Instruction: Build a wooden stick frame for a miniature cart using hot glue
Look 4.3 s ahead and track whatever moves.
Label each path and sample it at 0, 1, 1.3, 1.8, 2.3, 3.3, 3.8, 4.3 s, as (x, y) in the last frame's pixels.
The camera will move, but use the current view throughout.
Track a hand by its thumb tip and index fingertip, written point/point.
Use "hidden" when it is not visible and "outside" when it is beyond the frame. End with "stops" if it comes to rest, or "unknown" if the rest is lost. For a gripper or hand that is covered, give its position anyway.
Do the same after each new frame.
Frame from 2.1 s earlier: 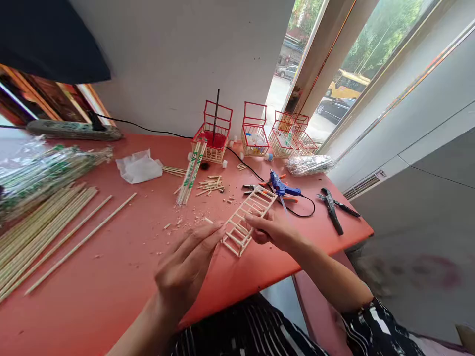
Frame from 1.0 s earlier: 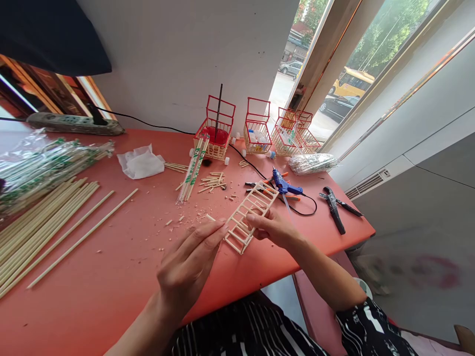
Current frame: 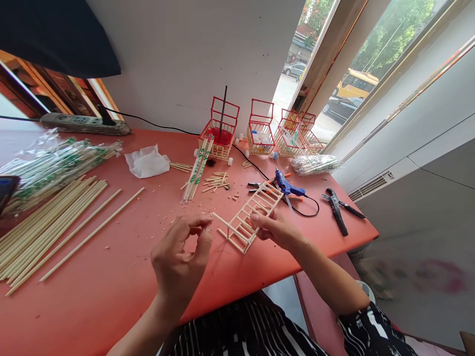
left hand: (206, 227)/(209, 220) (222, 220)/(227, 227) (225, 220)/(224, 237) (209, 218)/(207, 219) (221, 239)/(240, 230) (224, 241)/(238, 231) (224, 240)/(237, 229) (213, 227)/(223, 221)
right hand: (249, 217)/(267, 225) (249, 216)/(264, 225) (248, 216)/(265, 224) (248, 216)/(266, 224) (247, 217)/(262, 227) (246, 207)/(243, 214) (248, 206)/(247, 214) unknown

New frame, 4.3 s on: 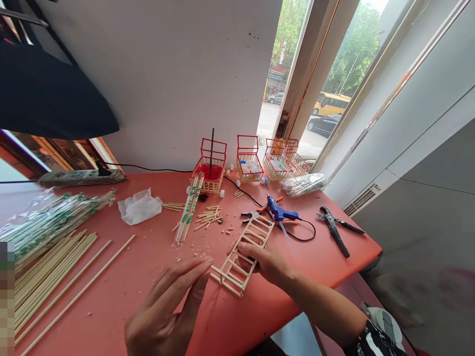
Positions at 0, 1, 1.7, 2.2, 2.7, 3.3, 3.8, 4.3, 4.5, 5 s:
left hand: (201, 275)/(211, 266) (194, 242)/(199, 241) (190, 245)/(197, 246) (190, 242)/(195, 244) (200, 244)/(203, 246) (212, 275)/(218, 269) (222, 268)/(224, 269) (223, 266)/(222, 272) stops

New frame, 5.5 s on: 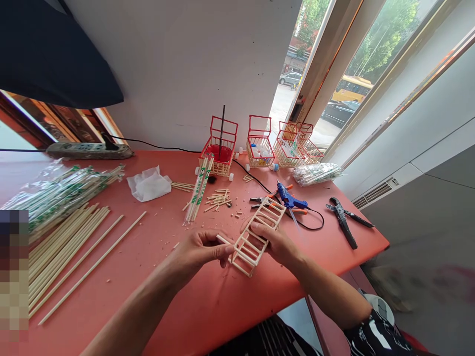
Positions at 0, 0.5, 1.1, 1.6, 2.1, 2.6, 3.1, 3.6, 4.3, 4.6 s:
right hand: (251, 225)/(246, 235) (250, 225)/(249, 234) (251, 225)/(247, 234) (250, 224)/(256, 237) (250, 224)/(259, 237) (250, 224)/(257, 236) (250, 224)/(249, 234) stops

